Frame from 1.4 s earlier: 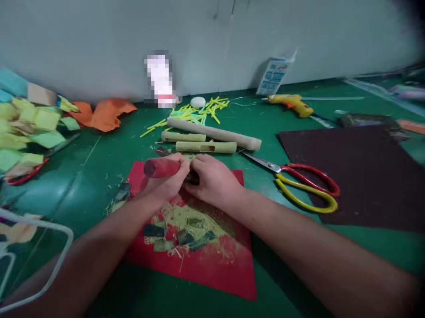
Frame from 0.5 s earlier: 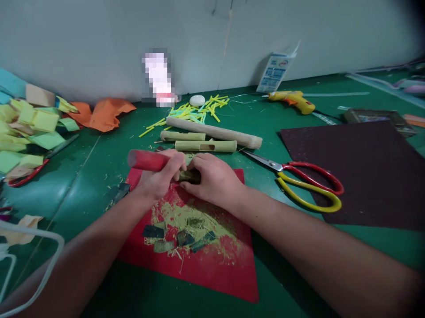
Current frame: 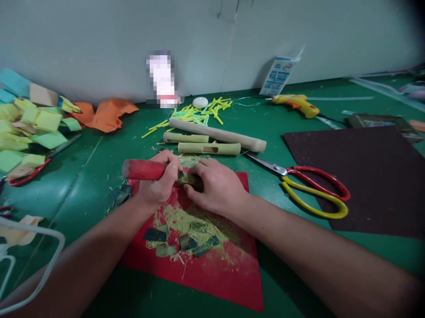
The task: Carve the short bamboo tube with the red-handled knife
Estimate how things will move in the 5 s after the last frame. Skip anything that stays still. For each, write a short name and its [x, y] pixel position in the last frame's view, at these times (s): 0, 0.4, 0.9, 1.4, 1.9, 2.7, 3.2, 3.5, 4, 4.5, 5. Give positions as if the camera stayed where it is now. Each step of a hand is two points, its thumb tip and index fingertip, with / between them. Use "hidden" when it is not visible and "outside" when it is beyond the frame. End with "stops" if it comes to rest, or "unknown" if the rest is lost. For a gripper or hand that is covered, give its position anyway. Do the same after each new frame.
red-handled carving knife: [153, 171] [150, 175] [150, 177] [152, 177] [157, 181] [153, 174] [160, 182] [160, 178] [131, 158] [125, 154] [141, 155]
left hand: [175, 161]/[178, 172] [174, 164]/[178, 173] [175, 165]/[179, 174] [175, 165]/[179, 174] [181, 168]/[181, 174] [179, 166]/[180, 177] [185, 169]/[181, 182] [186, 167]/[181, 180] [150, 138]/[169, 164] [137, 125]/[160, 153] [133, 128]/[154, 158]
right hand: [188, 185]/[195, 182] [188, 187]/[194, 184] [189, 187]/[192, 182] [189, 187]/[191, 183] [189, 187]/[191, 183] [190, 187]/[193, 184] [190, 186]/[193, 184] [189, 186]/[194, 184] [191, 187]/[192, 180] [190, 186]/[193, 180] [176, 169]/[168, 182]

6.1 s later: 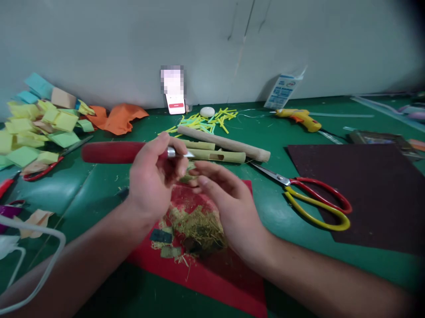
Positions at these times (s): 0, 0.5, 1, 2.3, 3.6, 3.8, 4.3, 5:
red-handled carving knife: [133, 153] [190, 185] [248, 163] [233, 167] [230, 164] [234, 160] [239, 158] [238, 158]
short green bamboo tube: [189, 180] [195, 181] [199, 181] [201, 184] [204, 185] stops
left hand: [164, 132]/[182, 154] [213, 177]/[210, 158] [186, 182]/[185, 172] [211, 192]/[198, 182] [211, 193]/[201, 180] [210, 193]/[200, 181] stops
right hand: [197, 176]/[196, 168] [199, 188]/[193, 172] [211, 164]/[220, 160] [204, 171]/[209, 179] [202, 166]/[207, 172] [204, 163]/[211, 173] [213, 168]/[212, 158] [208, 161]/[214, 156]

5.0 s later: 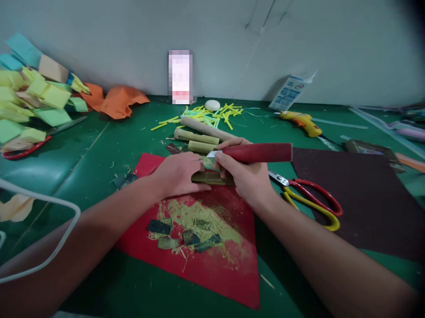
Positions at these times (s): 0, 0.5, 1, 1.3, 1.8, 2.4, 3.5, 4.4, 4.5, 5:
red-handled carving knife: [246, 154] [265, 152] [240, 157] [249, 157] [294, 157] [256, 162] [243, 159] [228, 157] [232, 154] [235, 150]
short green bamboo tube: [208, 178] [215, 174] [204, 173] [211, 164] [214, 161] [210, 179] [207, 181] [204, 179] stops
left hand: [209, 188]/[198, 175] [207, 177]/[212, 157] [208, 148]/[202, 127] [213, 150]/[204, 132] [200, 175]/[207, 161] [200, 181]/[207, 173] [208, 187]/[207, 179] [213, 187]/[208, 180] stops
right hand: [215, 154]/[220, 150] [233, 139]/[236, 132] [206, 157]/[212, 144] [215, 151]/[226, 139] [277, 129]/[246, 137] [223, 153]/[221, 158] [216, 161]/[219, 167] [208, 161]/[217, 169] [209, 160]/[218, 168] [213, 163]/[218, 169]

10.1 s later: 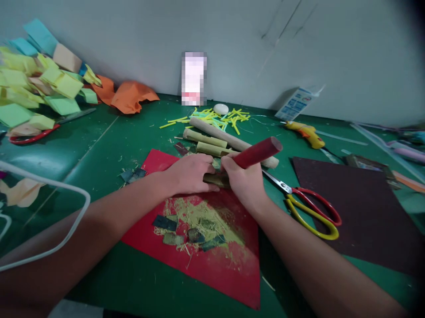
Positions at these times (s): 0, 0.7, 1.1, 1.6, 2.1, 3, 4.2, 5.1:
red-handled carving knife: [249, 157] [251, 155] [247, 158] [250, 157] [256, 157] [258, 166] [253, 156] [262, 154]
right hand: [225, 162]/[230, 168] [226, 162]/[231, 168] [224, 163]/[229, 169] [226, 161]/[231, 168] [227, 160]/[232, 171] [249, 150]/[243, 161] [235, 145]/[236, 157] [246, 146]/[241, 158]

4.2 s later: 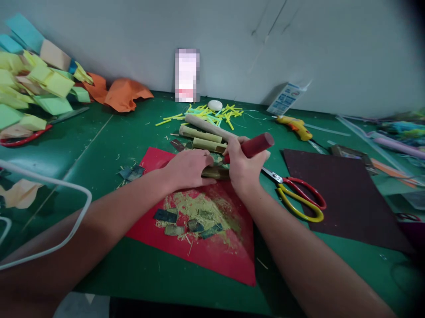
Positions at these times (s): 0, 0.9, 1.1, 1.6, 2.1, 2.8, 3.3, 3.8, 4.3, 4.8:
red-handled carving knife: [246, 149] [254, 147] [252, 149] [247, 149] [248, 146] [249, 146] [245, 147] [250, 145] [247, 146] [252, 143]
right hand: [230, 139]/[230, 151] [240, 140]/[236, 152] [237, 138]/[233, 152] [229, 142]/[230, 156] [234, 138]/[231, 151] [233, 142]/[232, 151] [229, 142]/[231, 152] [234, 141]/[233, 150] [231, 139]/[232, 152] [235, 141]/[234, 151]

